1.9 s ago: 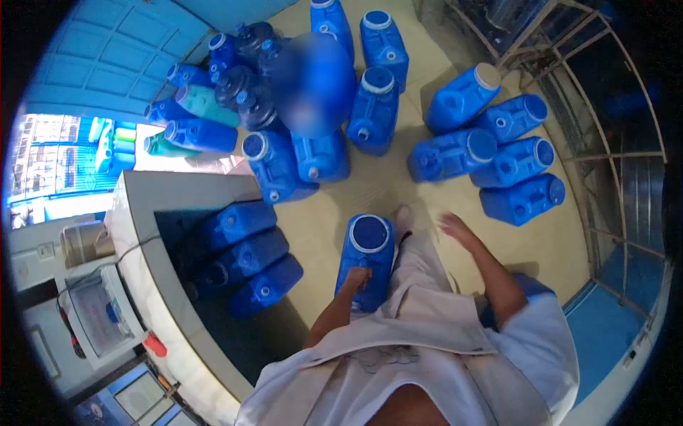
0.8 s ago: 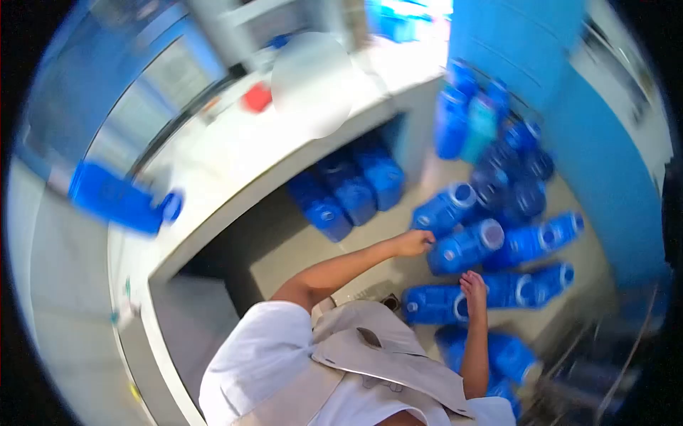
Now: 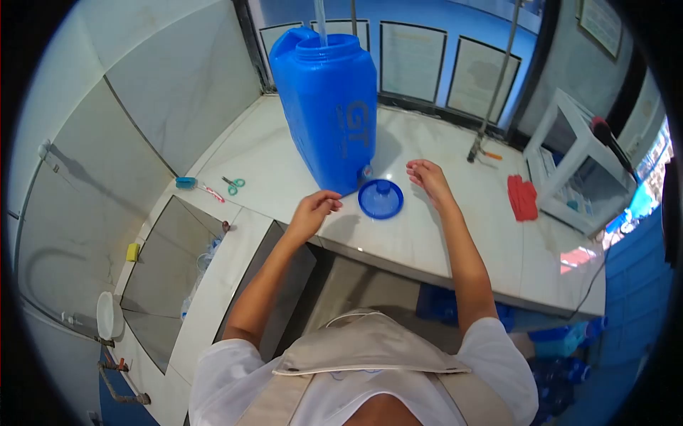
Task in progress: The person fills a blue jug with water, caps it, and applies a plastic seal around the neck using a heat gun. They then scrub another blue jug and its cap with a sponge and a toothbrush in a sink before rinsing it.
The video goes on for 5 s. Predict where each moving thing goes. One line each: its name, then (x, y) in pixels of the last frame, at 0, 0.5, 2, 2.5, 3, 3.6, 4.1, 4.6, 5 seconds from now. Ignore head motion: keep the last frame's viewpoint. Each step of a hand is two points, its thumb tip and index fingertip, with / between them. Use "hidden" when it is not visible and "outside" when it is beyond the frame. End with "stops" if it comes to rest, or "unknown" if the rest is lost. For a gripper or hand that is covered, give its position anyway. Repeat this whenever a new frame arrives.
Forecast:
left hand: (334, 201)/(342, 197) (305, 169)/(311, 165) (306, 29)/(295, 35) (303, 27)/(297, 32) (301, 15)/(305, 22) (304, 27)/(300, 34) (302, 27)/(302, 36) (331, 172)/(334, 162) (399, 201)/(397, 189)
right hand: (416, 166)/(409, 166) (367, 115)/(372, 106) unknown

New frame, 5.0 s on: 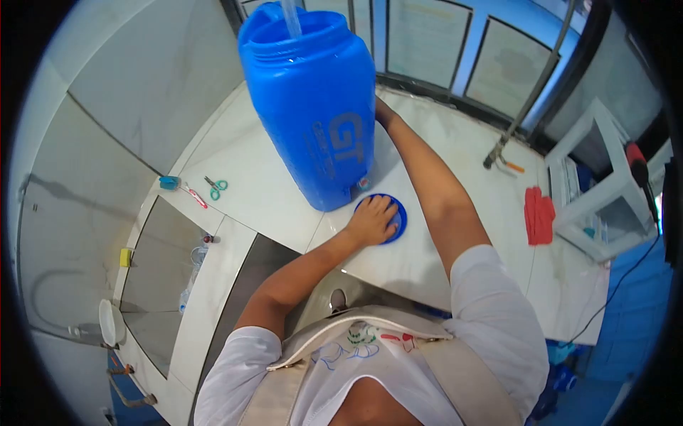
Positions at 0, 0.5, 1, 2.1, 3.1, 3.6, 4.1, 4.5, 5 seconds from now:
large blue screw cap: (382, 218) (382, 218) (382, 218) (382, 218) (382, 218) (382, 218) (382, 218) (382, 218) (394, 196)
translucent round inner lid: (384, 218) (382, 224) (192, 208) (126, 226) (214, 99) (203, 60) (207, 39) (198, 39) (295, 15)
left hand: (396, 225)/(395, 209) (384, 221)/(382, 207) (182, 196)/(177, 199) (113, 211)/(117, 215) (181, 96)/(202, 81) (169, 68)/(195, 45) (176, 47)/(201, 27) (179, 49)/(198, 29) (283, 32)/(297, 20)

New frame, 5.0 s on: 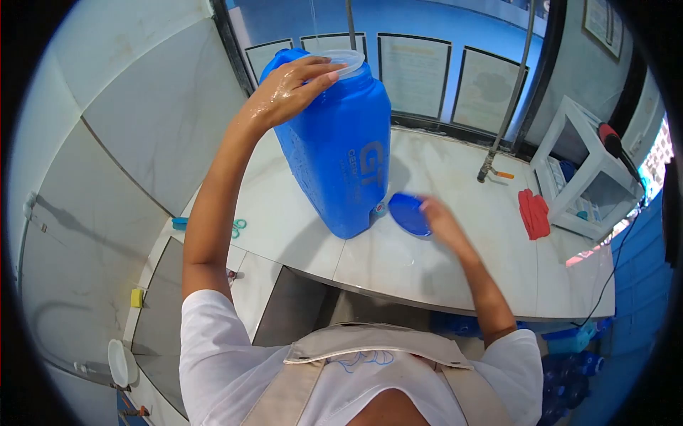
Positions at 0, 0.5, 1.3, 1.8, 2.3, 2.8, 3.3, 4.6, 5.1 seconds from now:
blue jug with GT logo: (336, 146) (336, 146) (336, 146) (336, 146) (336, 146) (336, 146) (336, 146) (428, 192) (511, 217)
large blue screw cap: (410, 214) (449, 149) (335, 77) (349, 73) (356, 67) (364, 68) (339, 79) (515, 149) (598, 203)
left hand: (337, 76)/(337, 67) (346, 88)/(343, 74) (319, 69)/(329, 64) (347, 72)/(337, 63) (374, 78)/(342, 57) (370, 81)/(346, 57) (365, 51)/(340, 46) (313, 196)/(327, 187) (447, 153)/(447, 149)
right hand: (421, 209)/(417, 201) (477, 136)/(468, 131) (348, 57)/(328, 57) (349, 50)/(345, 54) (341, 53)/(328, 57) (328, 50)/(310, 54) (370, 60)/(354, 62) (492, 216)/(465, 216) (539, 275)/(518, 268)

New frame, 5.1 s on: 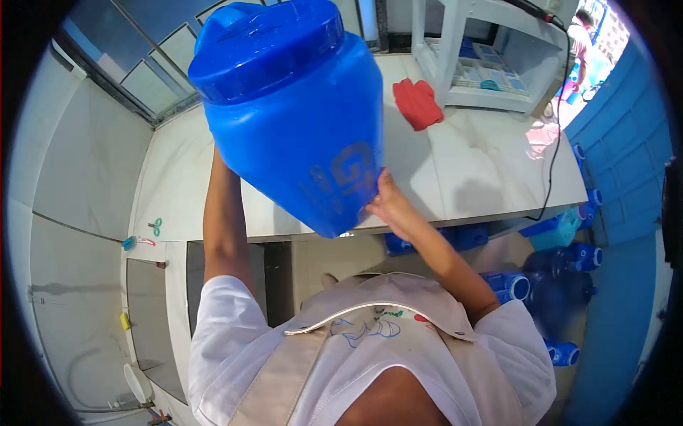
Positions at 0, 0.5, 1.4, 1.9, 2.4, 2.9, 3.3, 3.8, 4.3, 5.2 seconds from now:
large blue screw cap: (267, 45) (251, 70) (238, 45) stops
printed plastic seal band: hidden hidden (454, 64) (474, 38) (490, 83) (383, 72) (272, 69) (255, 65) (250, 66) (256, 65)
left hand: (224, 95)/(231, 90) (236, 91)/(242, 87) (372, 251)/(367, 254) (449, 136)/(444, 139) (495, 67)/(487, 74) outside/(327, 1) (156, 25)/(171, 26) (189, 42)/(194, 41) (176, 56)/(183, 50) (154, 93)/(196, 100)
right hand: (386, 169)/(370, 169) (392, 169)/(384, 168) (448, 66)/(448, 59) (485, 40)/(477, 41) (499, 101)/(495, 86) (432, 26)/outside outside outside outside outside

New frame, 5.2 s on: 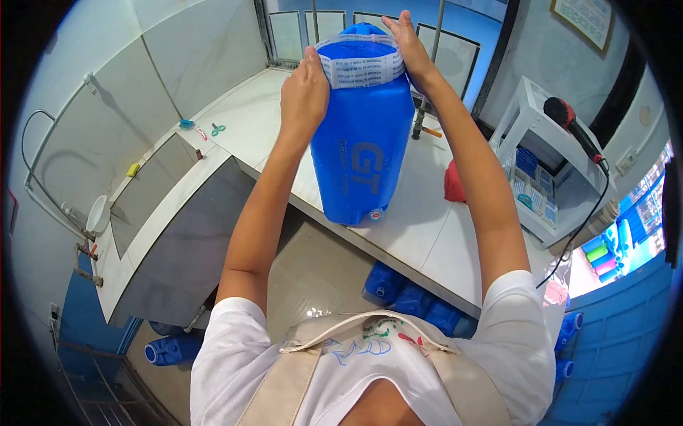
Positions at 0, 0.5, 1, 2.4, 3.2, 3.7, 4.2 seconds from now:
red and black heat gun: (569, 121) (569, 121) (569, 121) (547, 143) (482, 18) (530, 45) (558, 88)
left hand: (310, 46)/(322, 66) (311, 33)/(304, 37) (409, 37)/(384, 29) (370, 86)/(317, 68) stops
right hand: (411, 13)/(387, 17) (434, 22)/(403, 22) (543, 74)/(545, 63) (554, 188)/(534, 178) (502, 51)/(489, 61) (567, 101)/(536, 100) (577, 129)/(556, 136)

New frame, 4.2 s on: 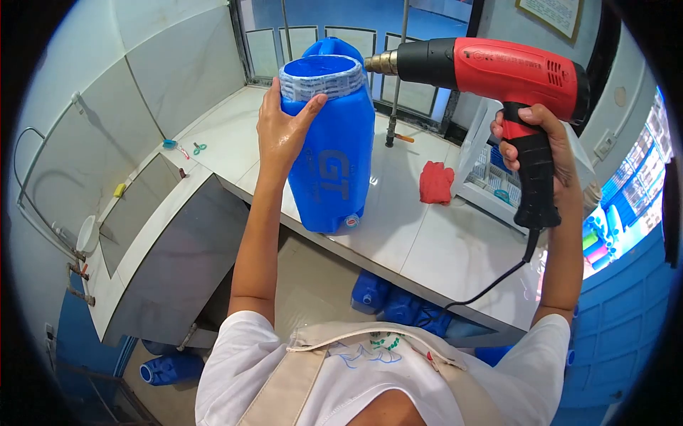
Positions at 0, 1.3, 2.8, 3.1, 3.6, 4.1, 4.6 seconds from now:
blue jug with GT logo: (329, 141) (329, 141) (329, 141) (329, 141) (329, 141) (329, 141) (326, 124)
large blue screw cap: (319, 67) (319, 67) (319, 67) (319, 67) (319, 67) (319, 67) (308, 77)
printed plastic seal band: (322, 85) (322, 85) (322, 85) (322, 85) (322, 85) (322, 85) (312, 98)
red and black heat gun: (502, 72) (355, 183) (399, 85) (469, 190) (564, 121) (531, 104) (534, 107)
right hand: (525, 108)/(505, 119) (321, 250)/(331, 228) (386, 194)/(404, 150) (442, 255)/(440, 219) (555, 152)/(552, 156) (537, 116)/(540, 108) (377, 47)/(363, 54)

